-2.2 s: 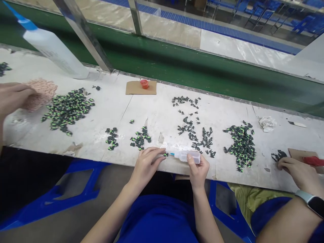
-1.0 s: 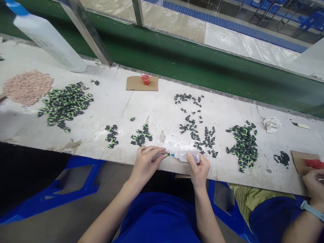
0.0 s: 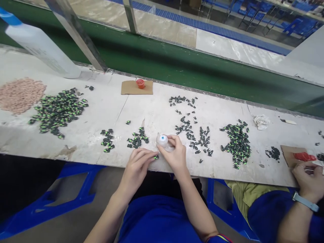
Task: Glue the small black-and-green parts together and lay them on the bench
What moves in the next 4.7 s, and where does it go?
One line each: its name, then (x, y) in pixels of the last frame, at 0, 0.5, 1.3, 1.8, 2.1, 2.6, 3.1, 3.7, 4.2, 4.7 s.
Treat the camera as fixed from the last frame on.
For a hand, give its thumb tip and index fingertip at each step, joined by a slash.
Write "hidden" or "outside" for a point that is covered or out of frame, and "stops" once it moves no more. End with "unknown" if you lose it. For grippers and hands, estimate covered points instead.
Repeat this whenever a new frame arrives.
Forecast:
small glue bottle with blue nozzle: (163, 140) (162, 141) (162, 141) (162, 141) (162, 141) (162, 141) (162, 141) (162, 141) (184, 151) (180, 150)
small black-and-green part: (156, 157) (167, 162) (183, 165) (184, 166) (184, 168) (183, 171) (195, 159) hidden hidden hidden
small black-and-green part: hidden hidden hidden hidden hidden hidden hidden (142, 148) (159, 152) (160, 152)
tiny black piece: hidden (201, 160) (185, 164) (186, 167) (186, 168) (185, 171) (196, 159) hidden hidden hidden
left hand: (153, 157)/(160, 154) (166, 162)/(169, 161) (184, 168)/(183, 162) (184, 169)/(184, 160) (182, 170)/(184, 162) (182, 173)/(185, 170) (183, 167)/(187, 159) (140, 151)/(144, 149) (156, 153)/(160, 152) (158, 153)/(160, 150)
right hand: (158, 145)/(166, 138) (204, 160)/(201, 159) (188, 166)/(185, 165) (188, 169)/(184, 166) (188, 171)/(185, 168) (186, 172)/(184, 173) (202, 162)/(199, 159) (163, 150)/(169, 136) (180, 156)/(183, 151) (181, 147)/(182, 153)

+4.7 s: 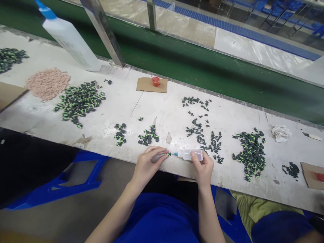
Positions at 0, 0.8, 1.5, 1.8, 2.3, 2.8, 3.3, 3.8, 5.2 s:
small glue bottle with blue nozzle: (190, 155) (189, 155) (191, 155) (190, 144) (176, 143) stops
small black-and-green part: (169, 154) (169, 154) (169, 154) (169, 154) (169, 156) (173, 159) (186, 165) (190, 165) hidden
tiny black piece: hidden hidden hidden hidden hidden (215, 155) (189, 164) (191, 165) hidden
left hand: (167, 154)/(169, 151) (166, 154)/(168, 152) (166, 155)/(168, 152) (167, 155)/(168, 152) (168, 157)/(170, 154) (171, 159)/(174, 159) (184, 165)/(188, 164) (189, 168)/(192, 165) (161, 146)/(159, 142)
right hand: (191, 152)/(191, 158) (191, 151)/(191, 158) (194, 152)/(194, 159) (183, 150)/(192, 147) (199, 158)/(199, 149) (217, 159)/(209, 155) (193, 166)/(188, 165) (194, 169)/(190, 168) (242, 163)/(244, 161)

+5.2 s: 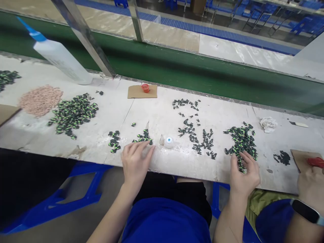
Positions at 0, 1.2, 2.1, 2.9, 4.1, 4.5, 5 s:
small glue bottle with blue nozzle: (169, 142) (188, 153) (184, 153) (186, 153) (173, 144) stops
small black-and-green part: hidden (166, 152) (165, 152) (165, 152) (168, 157) (183, 163) (188, 163)
tiny black piece: hidden hidden hidden hidden (206, 152) (194, 162) (189, 162)
left hand: (154, 147)/(152, 144) (163, 154)/(164, 152) (163, 153)/(163, 152) (163, 153)/(163, 152) (165, 158)/(168, 157) (181, 165)/(183, 163) (186, 165)/(189, 164)
right hand: (232, 155)/(235, 153) (188, 152)/(189, 155) (184, 152)/(187, 157) (189, 152)/(191, 157) (209, 153)/(204, 154) (199, 162)/(196, 162) (192, 166)/(189, 167)

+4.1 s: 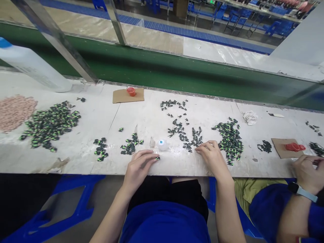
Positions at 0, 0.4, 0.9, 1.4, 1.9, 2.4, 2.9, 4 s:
small glue bottle with blue nozzle: (162, 144) (162, 144) (162, 144) (162, 144) (162, 144) (162, 144) (165, 147) (173, 153)
small black-and-green part: (158, 158) (172, 161) (177, 161) (179, 162) (180, 166) hidden hidden hidden
small black-and-green part: hidden hidden hidden hidden hidden hidden (143, 146) (156, 153)
tiny black piece: (196, 148) (183, 159) (179, 159) (180, 162) (181, 166) hidden hidden hidden
left hand: (155, 159)/(158, 157) (170, 163)/(173, 161) (175, 162)/(179, 161) (178, 165)/(181, 162) (180, 168)/(184, 168) (138, 143)/(141, 141) (149, 145)/(145, 148) (153, 155)/(155, 152)
right hand: (198, 149)/(194, 151) (188, 158)/(185, 159) (181, 163)/(179, 164) (182, 165)/(181, 164) (182, 169)/(182, 164) (221, 145)/(226, 142) (162, 150)/(166, 144) (174, 151)/(177, 158)

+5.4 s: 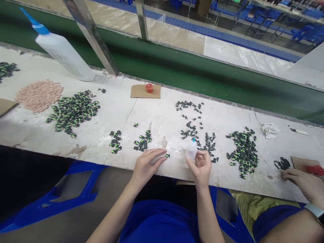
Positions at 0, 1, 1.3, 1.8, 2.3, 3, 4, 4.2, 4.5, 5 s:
small glue bottle with blue nozzle: (191, 149) (177, 146) (177, 146) (177, 146) (177, 146) (177, 146) (177, 146) (175, 145) (193, 156) (191, 160)
small black-and-green part: (168, 155) (176, 163) (190, 163) (189, 166) (193, 166) (218, 165) hidden hidden hidden hidden
tiny black piece: hidden (215, 162) (208, 157) (192, 163) (195, 166) (219, 165) hidden hidden hidden hidden
left hand: (165, 157)/(167, 152) (172, 164)/(174, 163) (187, 164)/(190, 162) (188, 166)/(192, 164) (191, 169)/(194, 166) (204, 177)/(206, 163) (147, 134)/(152, 137) (149, 133)/(153, 137) (165, 156)/(169, 157) (166, 160)/(170, 157)
right hand: (187, 156)/(194, 154) (222, 159)/(218, 162) (211, 162)/(206, 158) (193, 166)/(190, 165) (194, 170)/(193, 167) (221, 169)/(219, 168) (178, 152)/(184, 141) (171, 150)/(175, 142) (190, 161)/(191, 154) (191, 158)/(190, 163)

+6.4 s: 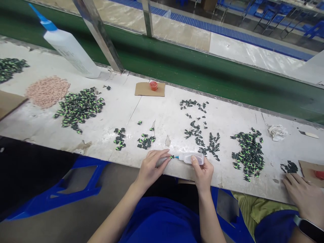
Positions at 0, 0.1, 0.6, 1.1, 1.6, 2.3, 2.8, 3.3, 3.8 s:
small glue bottle with blue nozzle: (191, 159) (191, 159) (200, 156) (178, 146) stops
small black-and-green part: (172, 157) (172, 157) (172, 157) (173, 159) (176, 165) (189, 167) (191, 166) (194, 170) (193, 171)
tiny black piece: hidden hidden hidden hidden (205, 159) (191, 164) (192, 165) (195, 170) (195, 170)
left hand: (168, 158)/(171, 151) (169, 158)/(171, 151) (169, 158)/(171, 153) (170, 160)/(174, 158) (173, 165)/(175, 164) (187, 168)/(191, 167) (189, 167)/(193, 166) (192, 172)/(197, 171) (191, 170)/(197, 171)
right hand: (192, 156)/(191, 162) (193, 156)/(191, 162) (198, 157)/(199, 157) (177, 153)/(185, 151) (208, 158)/(203, 157) (193, 169)/(187, 162) (194, 170)/(188, 166) (195, 172)/(193, 175) (195, 173)/(193, 174)

